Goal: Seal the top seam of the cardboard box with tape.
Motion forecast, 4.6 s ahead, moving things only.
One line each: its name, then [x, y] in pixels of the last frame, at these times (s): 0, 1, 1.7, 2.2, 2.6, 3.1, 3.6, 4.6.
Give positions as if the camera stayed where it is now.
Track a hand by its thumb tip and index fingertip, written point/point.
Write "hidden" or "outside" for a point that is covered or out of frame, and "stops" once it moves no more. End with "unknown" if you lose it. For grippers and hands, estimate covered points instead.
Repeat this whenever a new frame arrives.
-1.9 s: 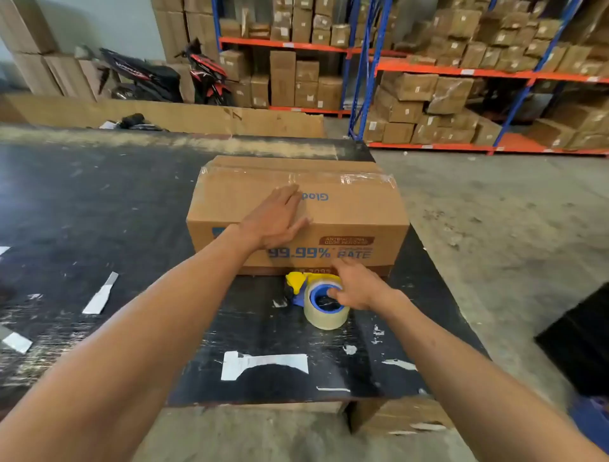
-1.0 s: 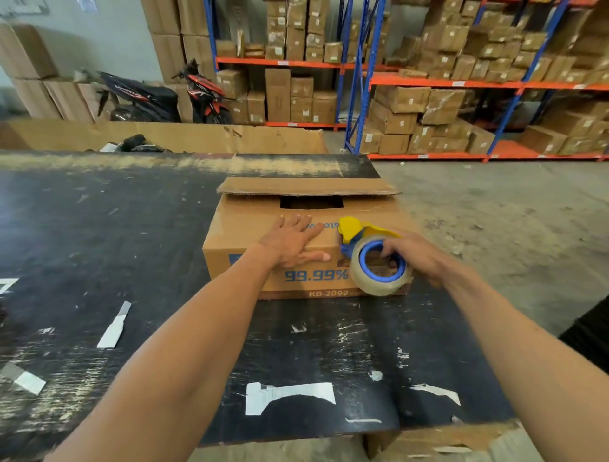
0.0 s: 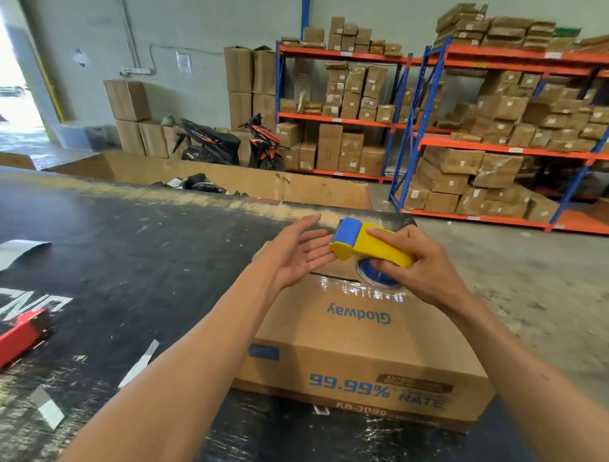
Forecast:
yellow and blue tape dispenser: [372, 251] [330, 266] [327, 268] [328, 269] [364, 272] [376, 280] [375, 279] [431, 288]
left hand: [323, 218]/[330, 236] [236, 268]/[233, 263] [240, 264]/[228, 264] [278, 272]/[264, 256] [279, 270]/[262, 255] [321, 292]/[307, 265] [355, 312]/[334, 275] [393, 316]/[375, 279]
right hand: [376, 263]/[372, 228] [321, 263]/[309, 248] [317, 266]/[306, 252] [310, 266]/[297, 255] [351, 269]/[335, 260] [361, 279]/[346, 267] [351, 278]/[341, 266] [417, 287]/[395, 274]

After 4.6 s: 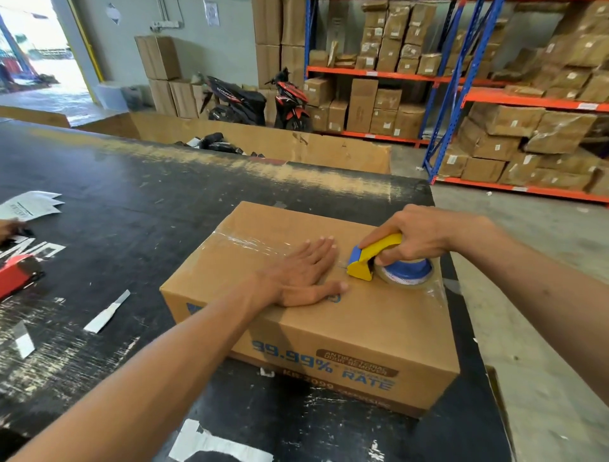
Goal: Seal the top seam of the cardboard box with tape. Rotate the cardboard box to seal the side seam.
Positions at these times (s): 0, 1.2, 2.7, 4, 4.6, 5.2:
brown Glodway cardboard box: [314, 300] [313, 296] [302, 284] [320, 268] [321, 275] [323, 275]
yellow and blue tape dispenser: [391, 259] [460, 276] [505, 298] [394, 269] [359, 259] [341, 285]
left hand: [344, 287]/[337, 246] [459, 327]/[390, 257] [458, 322]/[433, 267] [358, 316]/[349, 259] [332, 331]/[344, 276] [270, 226]/[308, 262]
right hand: [373, 257]/[354, 241] [436, 273]/[419, 251] [491, 301]/[466, 275] [385, 251]/[374, 229] [355, 240]/[361, 215] [331, 314]/[337, 261]

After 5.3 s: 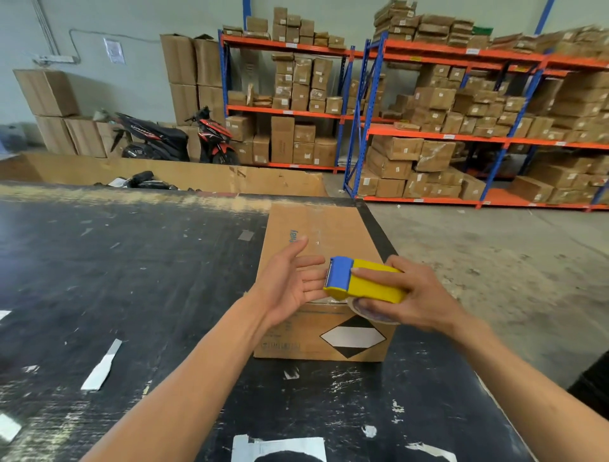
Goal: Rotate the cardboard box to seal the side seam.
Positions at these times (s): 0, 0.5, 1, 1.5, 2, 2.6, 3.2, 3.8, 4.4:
yellow and blue tape dispenser: [366, 285] [346, 283] [327, 294] [320, 294] [320, 292] [346, 291] [362, 292] [400, 291] [397, 292]
left hand: [311, 242]/[327, 263] [298, 275]/[297, 263] [258, 288]/[246, 274] [259, 292]/[241, 276] [287, 291]/[293, 267] [287, 298]/[282, 280] [325, 299]/[332, 269] [327, 302]/[331, 273] [328, 298]/[331, 275]
right hand: [362, 303]/[355, 267] [344, 300]/[337, 263] [326, 309]/[306, 284] [318, 309]/[300, 286] [315, 307]/[299, 282] [344, 308]/[322, 284] [358, 309]/[336, 286] [400, 310]/[374, 286] [399, 316]/[376, 296]

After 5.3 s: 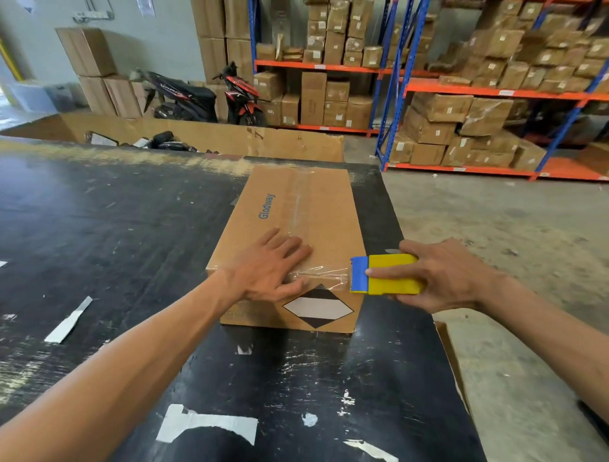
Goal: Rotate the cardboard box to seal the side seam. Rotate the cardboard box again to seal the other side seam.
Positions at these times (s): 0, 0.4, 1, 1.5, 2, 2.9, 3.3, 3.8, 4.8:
brown Glodway cardboard box: [291, 248] [291, 246] [287, 242] [283, 242] [301, 246] [270, 247] [275, 255] [282, 243] [299, 250]
yellow and blue tape dispenser: [387, 274] [388, 274] [391, 278] [411, 279] [372, 242] [380, 248] [387, 235] [380, 225] [321, 242]
left hand: [309, 276]/[311, 244] [336, 279]/[342, 248] [329, 276]/[335, 246] [353, 274]/[337, 259] [318, 276]/[301, 235] [333, 272]/[325, 237] [322, 286]/[322, 249] [284, 282]/[306, 251] [308, 291]/[317, 255]
right hand: [396, 301]/[369, 276] [396, 297]/[370, 266] [401, 306]/[384, 284] [405, 287]/[392, 265] [350, 234]/[352, 210] [363, 232]/[370, 212] [371, 217]/[378, 200] [366, 210]/[378, 188] [308, 235]/[314, 208]

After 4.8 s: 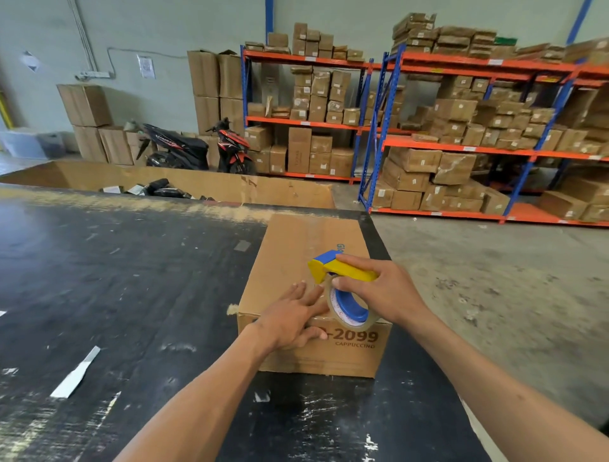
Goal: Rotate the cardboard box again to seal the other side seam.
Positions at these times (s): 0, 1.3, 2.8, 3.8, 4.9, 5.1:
yellow and blue tape dispenser: [345, 285] [330, 299] [316, 310] [360, 311] [398, 313] [397, 312]
left hand: [326, 332]/[331, 297] [264, 290]/[266, 272] [284, 304]/[289, 280] [297, 317]/[303, 281] [342, 318]/[342, 281] [353, 321]/[355, 287]
right hand: [335, 279]/[336, 255] [331, 321]/[319, 282] [313, 327]/[292, 301] [359, 328]/[335, 305] [405, 327]/[373, 309] [404, 328]/[375, 310]

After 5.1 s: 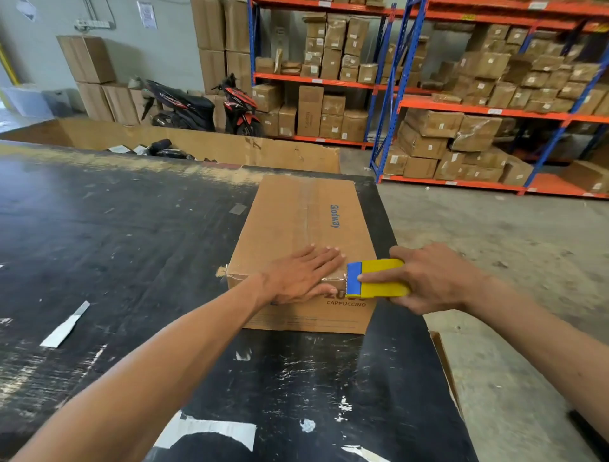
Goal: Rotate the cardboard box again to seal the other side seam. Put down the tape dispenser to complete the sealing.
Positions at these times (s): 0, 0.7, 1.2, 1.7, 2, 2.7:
brown Glodway cardboard box: [303, 253] [303, 251] [302, 250] [299, 250] [290, 249] [283, 248]
yellow and blue tape dispenser: [380, 279] [415, 278] [416, 284] [409, 292] [397, 291] [318, 348]
left hand: [335, 286]/[341, 252] [366, 288]/[364, 245] [373, 286]/[374, 252] [377, 271]/[354, 247] [357, 282]/[342, 254] [235, 274]/[254, 234]
right hand: [385, 296]/[356, 276] [423, 302]/[398, 279] [428, 310]/[405, 289] [408, 310]/[388, 286] [393, 302]/[378, 281] [313, 334]/[316, 327]

